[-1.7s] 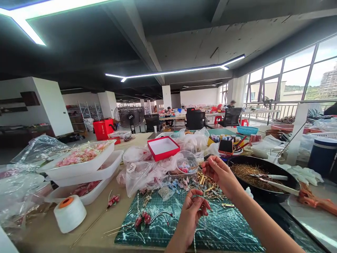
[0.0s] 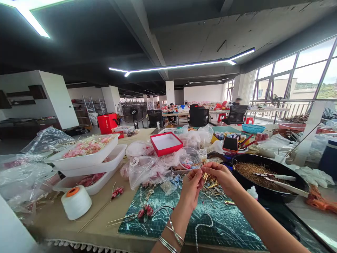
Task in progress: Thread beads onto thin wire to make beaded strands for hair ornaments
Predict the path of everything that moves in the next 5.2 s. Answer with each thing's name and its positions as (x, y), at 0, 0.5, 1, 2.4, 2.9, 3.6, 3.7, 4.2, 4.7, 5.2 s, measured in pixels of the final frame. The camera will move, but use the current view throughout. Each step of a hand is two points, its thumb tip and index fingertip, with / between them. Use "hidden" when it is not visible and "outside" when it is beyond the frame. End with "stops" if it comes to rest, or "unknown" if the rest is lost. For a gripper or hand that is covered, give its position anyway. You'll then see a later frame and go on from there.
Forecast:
white bead strand on thin wire: (205, 223) (206, 223) (206, 222) (205, 223) (204, 223) (203, 222) (204, 222) (207, 222) (208, 223) (211, 218)
left hand: (202, 172)/(204, 174) (202, 172)/(204, 173) (202, 171)/(203, 173) (208, 184)/(210, 189) (207, 189)/(208, 195) (207, 201)/(208, 205) (208, 203)/(209, 207) (209, 205)/(210, 209) (210, 208)/(212, 211) (215, 200)/(216, 203)
right hand: (205, 169)/(204, 170) (207, 168)/(203, 171) (204, 179)/(204, 181) (214, 170)/(213, 172) (216, 175)/(215, 178) (226, 177)/(225, 181) (227, 178)/(225, 182) (227, 176)/(226, 180) (226, 174)/(225, 178) (220, 164)/(219, 167)

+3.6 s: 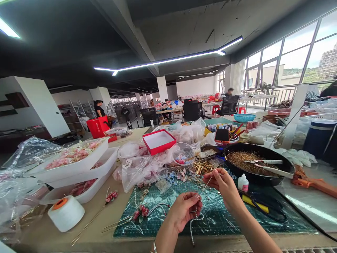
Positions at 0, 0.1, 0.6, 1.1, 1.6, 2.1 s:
white bead strand on thin wire: (195, 218) (195, 218) (198, 218) (199, 219) (201, 214) (201, 211)
left hand: (198, 197)/(199, 200) (198, 198)/(200, 202) (200, 201)/(201, 204) (201, 203)/(204, 206) (204, 195)/(206, 198) (204, 195)/(207, 197)
right hand: (216, 171)/(215, 175) (216, 171)/(215, 175) (216, 169)/(216, 174) (215, 168)/(214, 172) (209, 158)/(208, 162) (207, 157)/(207, 161)

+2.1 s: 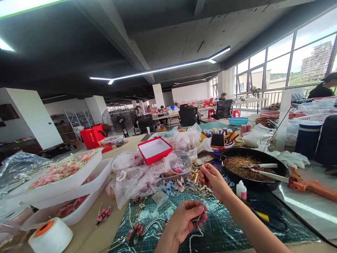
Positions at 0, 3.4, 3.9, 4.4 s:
white bead strand on thin wire: (200, 228) (198, 213) (198, 213) (207, 217)
left hand: (202, 208)/(206, 210) (197, 201)/(197, 203) (198, 200)/(197, 202) unknown
right hand: (203, 167)/(203, 171) (226, 184)/(224, 188) (216, 197)/(215, 200) (218, 170)/(218, 172)

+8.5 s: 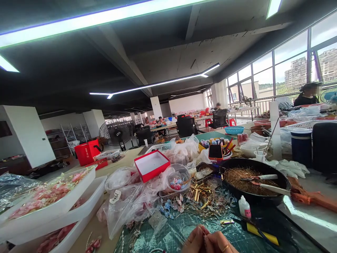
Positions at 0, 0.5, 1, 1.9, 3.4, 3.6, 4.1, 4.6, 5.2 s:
white bead strand on thin wire: hidden hidden (201, 240) outside outside outside outside outside outside

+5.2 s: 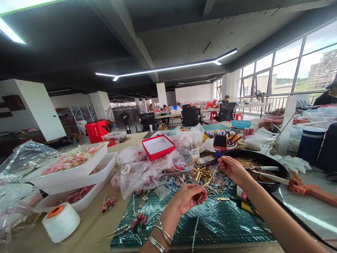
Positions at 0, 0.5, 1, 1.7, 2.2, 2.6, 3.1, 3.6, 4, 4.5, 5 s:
left hand: (203, 189)/(206, 193) (204, 191)/(205, 194) (201, 188)/(204, 192) (196, 187)/(198, 190) (196, 187)/(199, 190) (192, 187)/(194, 189) (189, 186)/(192, 189) (192, 189)/(195, 193) (193, 188)/(198, 195) (198, 194)/(199, 192) (198, 193)/(201, 195)

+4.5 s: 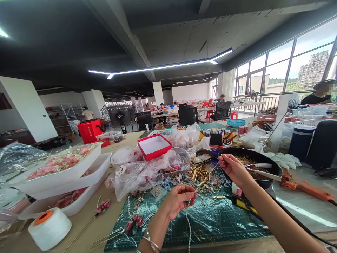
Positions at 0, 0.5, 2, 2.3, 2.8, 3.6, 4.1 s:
white bead strand on thin wire: (189, 221) (190, 222) (180, 213) (171, 210) (173, 209) (179, 197) (185, 191)
left hand: (194, 195)/(195, 192) (194, 194)/(197, 195) (177, 180)/(178, 183) (166, 176)/(167, 179) (169, 174)/(171, 177) (182, 178)/(183, 182) (187, 181)/(187, 186)
right hand: (225, 157)/(225, 158) (224, 156)/(224, 157) (225, 157)/(224, 158) (235, 161)/(235, 162) (213, 188)/(213, 189) (199, 187)/(202, 188) (196, 185)/(196, 189)

